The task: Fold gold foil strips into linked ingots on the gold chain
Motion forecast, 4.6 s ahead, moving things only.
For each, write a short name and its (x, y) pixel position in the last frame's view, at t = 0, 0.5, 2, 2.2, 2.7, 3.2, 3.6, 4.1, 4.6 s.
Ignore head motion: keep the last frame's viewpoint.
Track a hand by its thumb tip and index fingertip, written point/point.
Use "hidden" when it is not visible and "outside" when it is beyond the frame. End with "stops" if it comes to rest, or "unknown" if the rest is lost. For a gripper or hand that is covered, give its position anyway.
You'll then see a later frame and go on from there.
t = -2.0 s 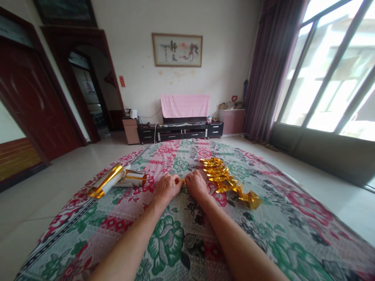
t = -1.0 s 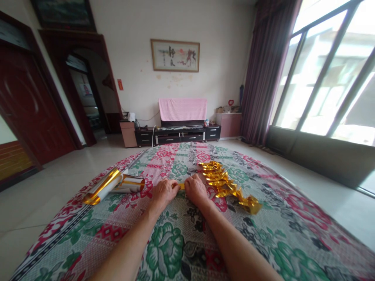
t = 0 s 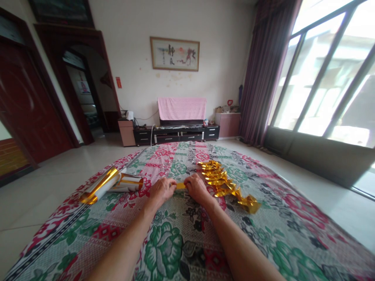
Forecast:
gold foil strip with white backing: (180, 186) (179, 185) (179, 179) (181, 175) (182, 176) (181, 181) (183, 176) stops
left hand: (175, 186)/(176, 185) (170, 186)/(173, 184) (175, 179)/(181, 176) (177, 180)/(181, 171) (177, 181)/(180, 172) (173, 179)/(181, 170) (177, 183)/(181, 178) (178, 181)/(180, 177) (178, 181)/(181, 181)
right hand: (188, 182)/(185, 185) (189, 181)/(184, 180) (179, 183)/(176, 179) (181, 179)/(180, 172) (185, 178)/(185, 168) (185, 177)/(183, 177) (188, 173)/(187, 175) (186, 174)/(185, 174) (183, 178)/(181, 175)

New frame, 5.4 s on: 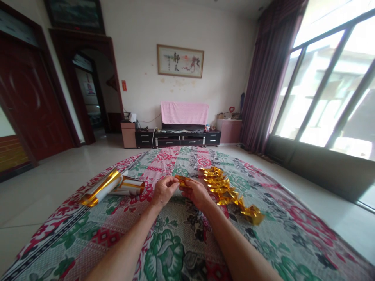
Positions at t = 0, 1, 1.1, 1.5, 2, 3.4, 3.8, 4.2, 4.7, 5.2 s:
left hand: (178, 183)/(178, 182) (178, 181)/(174, 176) (178, 181)/(174, 176) (179, 181)/(175, 175) (178, 182)/(175, 175) (176, 180)/(179, 175) stops
right hand: (185, 181)/(182, 180) (184, 183)/(183, 179) (184, 183)/(183, 179) (185, 184)/(184, 180) (185, 182)/(185, 180) (185, 180)/(190, 178) stops

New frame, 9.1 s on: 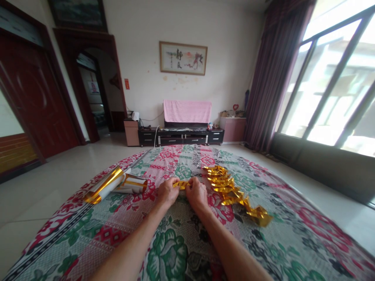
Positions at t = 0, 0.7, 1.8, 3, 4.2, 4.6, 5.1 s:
left hand: (177, 187)/(179, 180) (178, 187)/(179, 181) (176, 187)/(178, 182) (177, 187)/(179, 180) (185, 182)/(185, 179) (184, 182)/(185, 183) (183, 183)/(182, 187)
right hand: (190, 186)/(189, 184) (189, 185)/(188, 187) (188, 187)/(187, 189) (195, 185)/(191, 183) (188, 179)/(187, 177) stops

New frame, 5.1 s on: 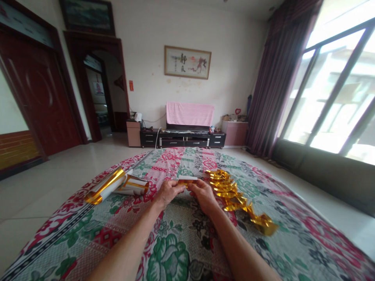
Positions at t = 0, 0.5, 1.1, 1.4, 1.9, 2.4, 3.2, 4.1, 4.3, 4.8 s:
left hand: (185, 186)/(184, 191) (184, 185)/(183, 190) (183, 185)/(182, 193) (182, 185)/(182, 190) (182, 185)/(181, 191) (181, 183)/(183, 189) (183, 184)/(183, 191) (177, 191)/(182, 176) (182, 188)/(183, 175) (182, 186)/(183, 175)

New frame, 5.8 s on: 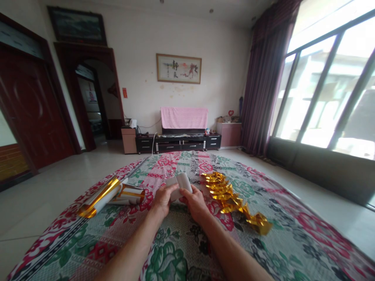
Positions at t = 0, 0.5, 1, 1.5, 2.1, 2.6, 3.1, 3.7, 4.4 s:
gold foil strip with white backing: (179, 186) (177, 189) (177, 187) (178, 190) (180, 192) (180, 196) (181, 198) (182, 199) (182, 203)
left hand: (178, 184)/(178, 183) (177, 186)/(176, 186) (176, 188)/(177, 189) (179, 190)/(180, 185) (182, 189)/(183, 187) (181, 196)/(184, 193) (182, 200)/(184, 184) (181, 199)/(185, 198) (180, 202)/(184, 202)
right hand: (182, 189)/(181, 185) (184, 187)/(184, 190) (183, 187)/(181, 189) (181, 191)/(183, 184) (181, 191)/(181, 185) (184, 187)/(182, 188) (186, 191)/(184, 187) (185, 195)/(184, 199) (186, 199)/(182, 201)

